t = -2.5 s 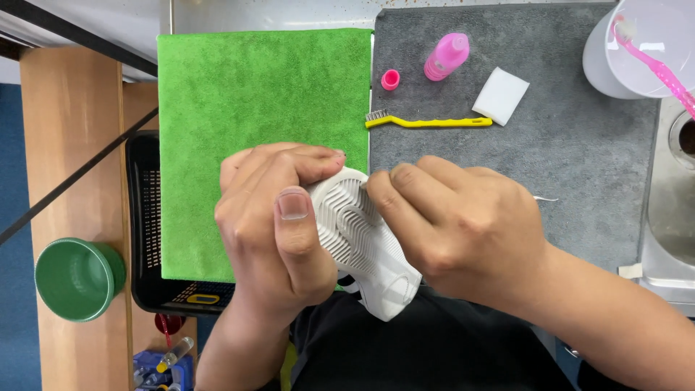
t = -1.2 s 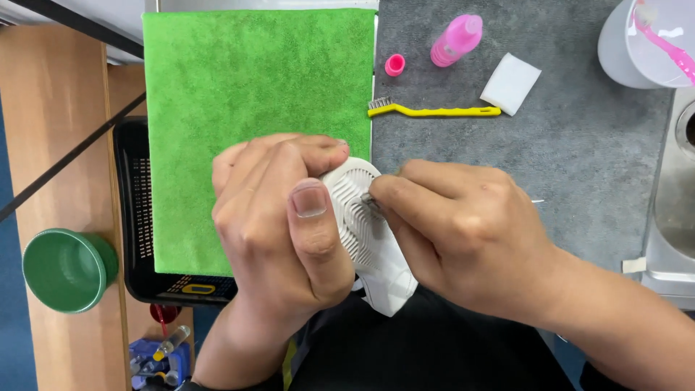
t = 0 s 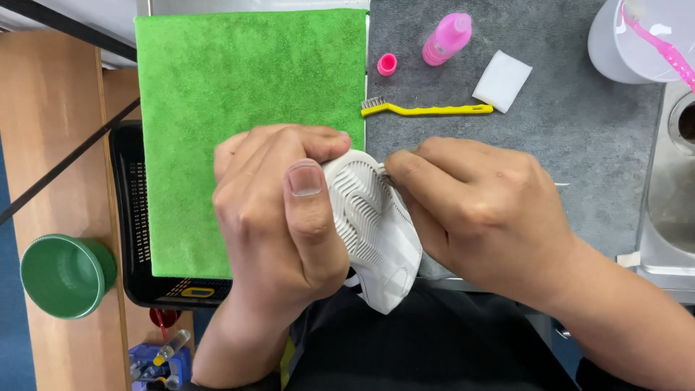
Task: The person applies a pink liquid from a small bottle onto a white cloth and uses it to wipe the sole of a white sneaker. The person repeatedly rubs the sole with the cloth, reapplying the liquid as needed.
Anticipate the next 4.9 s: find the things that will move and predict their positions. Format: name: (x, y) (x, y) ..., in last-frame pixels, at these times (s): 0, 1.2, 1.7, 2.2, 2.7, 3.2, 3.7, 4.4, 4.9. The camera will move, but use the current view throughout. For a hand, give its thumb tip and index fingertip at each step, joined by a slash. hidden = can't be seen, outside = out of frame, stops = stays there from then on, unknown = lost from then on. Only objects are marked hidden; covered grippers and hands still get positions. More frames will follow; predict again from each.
white sneaker with black stripes: (371, 228) (359, 237) (357, 230) (352, 225) (356, 226) (368, 236) (369, 210) (369, 206) (384, 224)
thin metal pick with white cloth tip: (382, 169) (362, 199) (362, 192) (358, 176) (359, 187) (362, 184) (417, 145) (361, 160) (375, 148)
left hand: (303, 171)/(342, 165) (295, 176)/(331, 169) (290, 172)/(330, 165) (265, 169)/(320, 167) (285, 176)/(327, 165) (304, 177)/(338, 165) (275, 82)/(338, 109) (290, 95)/(335, 123) (324, 129)/(355, 142)
right hand: (414, 169)/(418, 191) (399, 197)/(391, 206) (406, 188)/(393, 204) (396, 170)/(392, 191) (390, 184)/(393, 203) (400, 187)/(402, 203) (426, 145)/(410, 123) (396, 164)/(397, 173) (424, 163)/(424, 181)

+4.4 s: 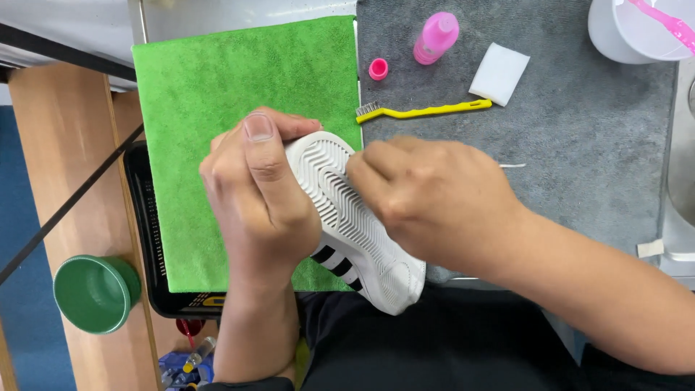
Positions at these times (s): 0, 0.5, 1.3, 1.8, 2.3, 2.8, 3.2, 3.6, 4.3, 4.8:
white sneaker with black stripes: (353, 223) (365, 242) (343, 245) (331, 240) (323, 259) (324, 252) (333, 253) (342, 252) (344, 257) (348, 259)
thin metal pick with white cloth tip: (349, 172) (362, 159) (349, 198) (337, 209) (369, 179) (368, 221) (359, 202) (352, 191) (355, 211) (353, 214)
left hand: (259, 123)/(315, 140) (292, 156)/(333, 159) (253, 174)/(307, 172) (263, 176)/(312, 167) (199, 241)/(273, 211) (219, 271)/(281, 197) (240, 282)/(285, 187) (289, 258)/(305, 176) (289, 241)/(311, 184) (291, 237)/(308, 186)
right hand: (385, 172)/(386, 182) (412, 170)/(413, 189) (370, 200)/(381, 208) (377, 202)/(384, 227) (414, 206)/(382, 183) (380, 231)/(371, 216) (381, 195)/(375, 203) (376, 180)/(378, 194) (390, 197)/(387, 210) (385, 205)/(386, 217)

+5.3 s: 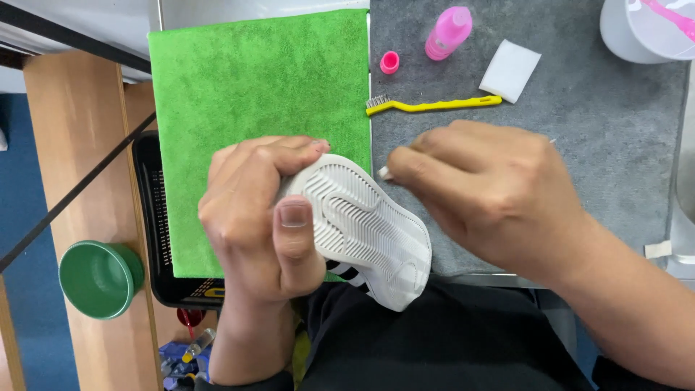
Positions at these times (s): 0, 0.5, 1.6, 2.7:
white sneaker with black stripes: (367, 230) (360, 225) (366, 234) (359, 218)
thin metal pick with white cloth tip: (386, 173) (359, 184) (367, 203) (361, 175)
left hand: (292, 202)/(319, 166) (284, 209)/(310, 167) (307, 204)/(322, 169) (292, 189)/(311, 164)
right hand: (401, 156)/(407, 179) (395, 168)/(387, 185) (391, 195)/(391, 208) (394, 171)/(395, 194)

